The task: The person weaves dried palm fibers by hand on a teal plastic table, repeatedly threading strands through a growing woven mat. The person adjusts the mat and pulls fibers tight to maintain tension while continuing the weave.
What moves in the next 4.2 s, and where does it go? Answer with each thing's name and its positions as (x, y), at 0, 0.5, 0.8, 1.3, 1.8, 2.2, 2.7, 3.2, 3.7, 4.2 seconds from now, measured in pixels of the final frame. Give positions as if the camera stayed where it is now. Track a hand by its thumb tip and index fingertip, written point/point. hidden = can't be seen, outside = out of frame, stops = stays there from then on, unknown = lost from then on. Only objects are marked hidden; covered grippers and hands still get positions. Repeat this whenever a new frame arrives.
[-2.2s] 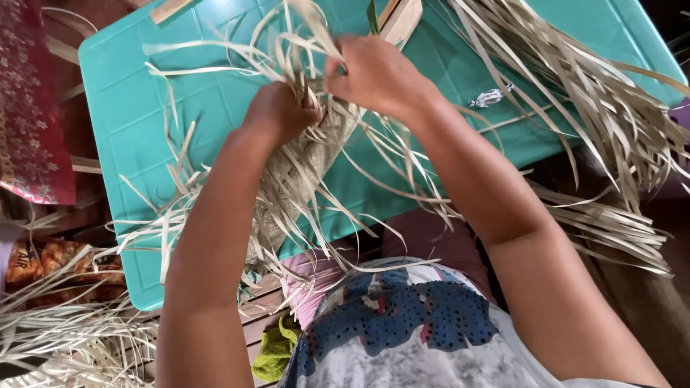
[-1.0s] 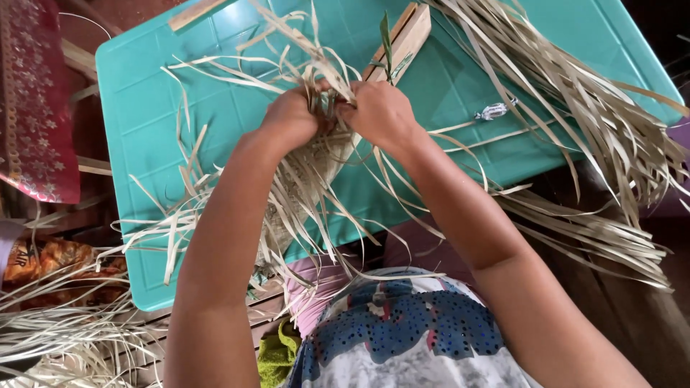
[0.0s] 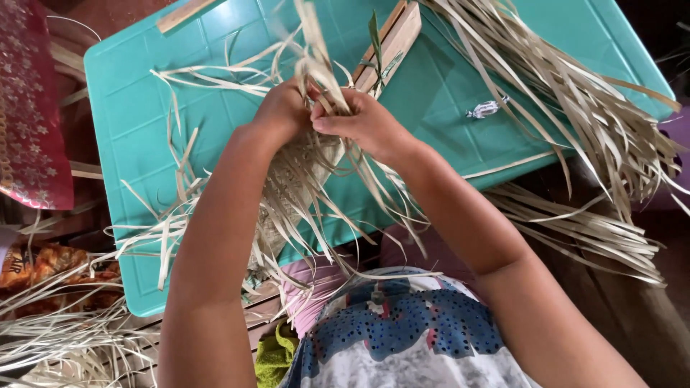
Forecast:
woven palm fiber mat on wooden slats: (293, 181) (294, 175) (293, 186) (288, 183) (285, 195) (248, 210) (268, 191) (247, 192) (255, 196) (267, 196)
left hand: (327, 117)/(321, 102) (310, 65)/(310, 49) (274, 20)/outside outside (330, 133)/(328, 101) (399, 242)/(400, 207) (272, 291)/(279, 281) (227, 290)/(226, 274) (215, 303)/(226, 285) (287, 226)/(294, 207)
right hand: (309, 125)/(311, 114) (314, 93)/(332, 58) (353, 164)/(352, 120) (483, 232)/(481, 225) (554, 262)/(548, 245) (362, 154)/(363, 145) (303, 106)/(304, 103) (297, 113)/(307, 118) (281, 131)/(299, 139) (242, 32)/(257, 56)

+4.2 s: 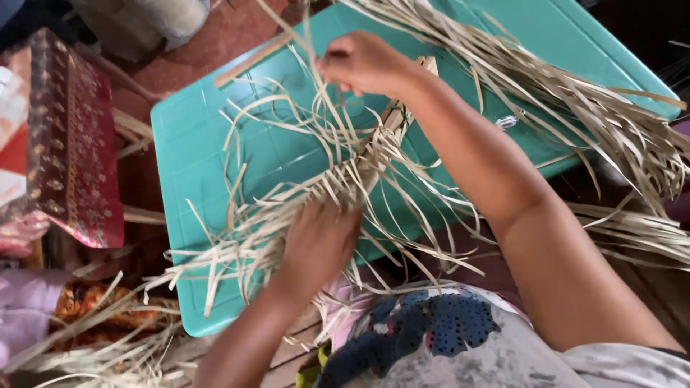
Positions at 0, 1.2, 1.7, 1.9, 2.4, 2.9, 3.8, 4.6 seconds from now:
woven palm fiber mat on wooden slats: (336, 196) (334, 199) (333, 202) (333, 204) (330, 207) (328, 210) (331, 204) (336, 207)
left hand: (352, 224)/(359, 206) (323, 161)/(325, 161) (330, 156)/(332, 154) (329, 158)/(331, 154) (327, 162)/(328, 165) (328, 166)/(328, 169) (333, 165)/(332, 162) (334, 162)/(333, 163)
right hand: (319, 65)/(329, 83) (342, 125)/(359, 130) (335, 144)/(340, 147) (331, 153)/(336, 150) (330, 151)/(334, 149) (342, 191)/(342, 193) (351, 219)/(344, 216) (352, 128)/(344, 136)

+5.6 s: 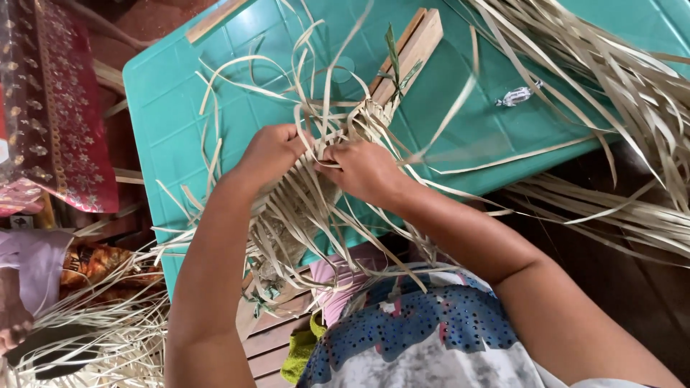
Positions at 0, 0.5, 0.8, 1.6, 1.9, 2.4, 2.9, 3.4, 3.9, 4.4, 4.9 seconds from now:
left hand: (308, 137)/(295, 158) (310, 135)/(294, 154) (312, 133)/(294, 154) (315, 140)/(301, 152) (327, 137)/(313, 151) (319, 134)/(301, 148) (322, 138)/(295, 145) (331, 134)/(325, 135) (333, 139)/(320, 145) (326, 133)/(322, 141) (332, 130)/(314, 146)
right hand: (321, 166)/(333, 168) (330, 159)/(348, 154) (326, 132)/(322, 134) (319, 118)/(341, 121) (327, 158)/(344, 159) (337, 152)/(351, 143) (338, 73)/(340, 84) (334, 124)/(361, 121) (342, 164)/(364, 155) (349, 143)/(351, 129) (336, 113)/(363, 108)

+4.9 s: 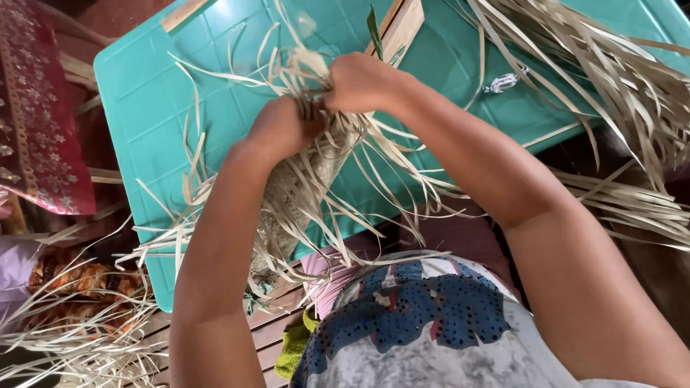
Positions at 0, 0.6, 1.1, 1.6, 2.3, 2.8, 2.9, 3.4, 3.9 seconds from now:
woven palm fiber mat on wooden slats: (296, 183) (301, 177) (305, 180) (301, 178) (298, 188) (300, 170) (302, 167) (284, 187) (282, 200)
left hand: (321, 120)/(303, 137) (325, 119)/(307, 128) (327, 118)/(328, 113) (326, 109)/(311, 122) (325, 115)/(313, 124) outside outside (377, 175)/(359, 135) (380, 184)/(373, 166)
right hand: (326, 102)/(354, 96) (338, 96)/(345, 104) (335, 113)/(355, 112) (330, 130)/(353, 122) (330, 139)/(334, 124) (403, 232)/(373, 196) (427, 245)/(405, 222) (517, 266)/(500, 298) (342, 122)/(325, 121)

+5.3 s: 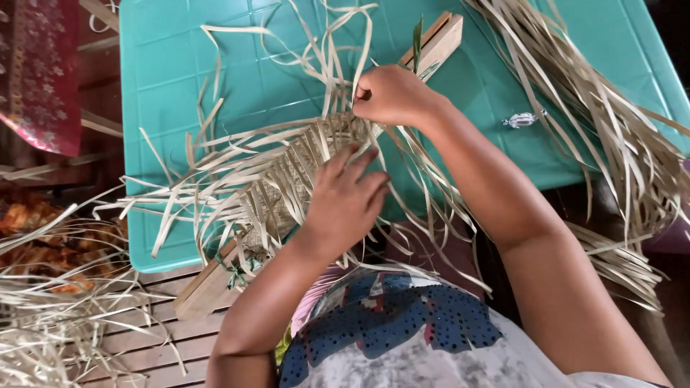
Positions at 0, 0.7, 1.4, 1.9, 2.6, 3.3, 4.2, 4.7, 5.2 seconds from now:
woven palm fiber mat on wooden slats: (296, 172) (309, 168) (320, 171) (310, 164) (310, 165) (305, 156) (289, 168) (281, 167) (282, 172)
left hand: (388, 185)/(383, 180) (374, 152)/(380, 146) (321, 102)/(315, 117) (318, 113)/(314, 115) (315, 109)/(313, 117) (202, 116)/(193, 122) (173, 133)/(162, 137) (256, 113)/(248, 107) (260, 109)/(254, 122)
right hand: (360, 106)/(360, 114) (354, 90)/(355, 104) (258, 71)/(234, 32) (338, 95)/(339, 103) (335, 134)/(337, 131) (428, 120)/(419, 118) (240, 128)/(244, 130) (262, 107)/(260, 113) (267, 106)/(274, 108)

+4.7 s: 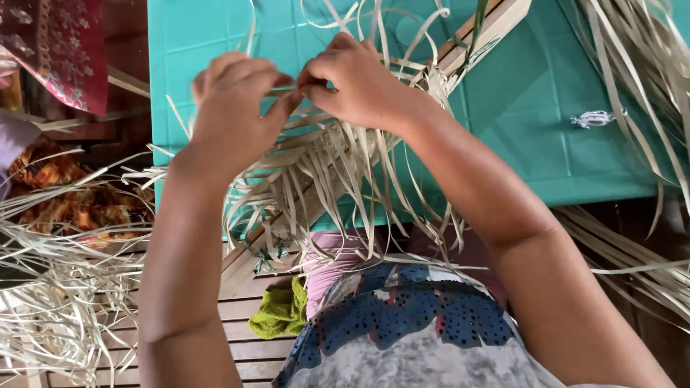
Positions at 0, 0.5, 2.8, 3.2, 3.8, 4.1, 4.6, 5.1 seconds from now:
woven palm fiber mat on wooden slats: (318, 156) (319, 160) (351, 163) stops
single long palm strip: hidden hidden (620, 56) (432, 114) (361, 187) (321, 236) (229, 232) (258, 236)
left hand: (298, 97)/(288, 88) (301, 91)/(294, 105) unknown
right hand: (305, 90)/(302, 95) (309, 87)/(317, 90) (637, 85)/(620, 84) (489, 184)/(473, 166) (436, 218)/(424, 229) (448, 232)/(441, 233) (463, 180)/(449, 174) (462, 186)/(464, 182)

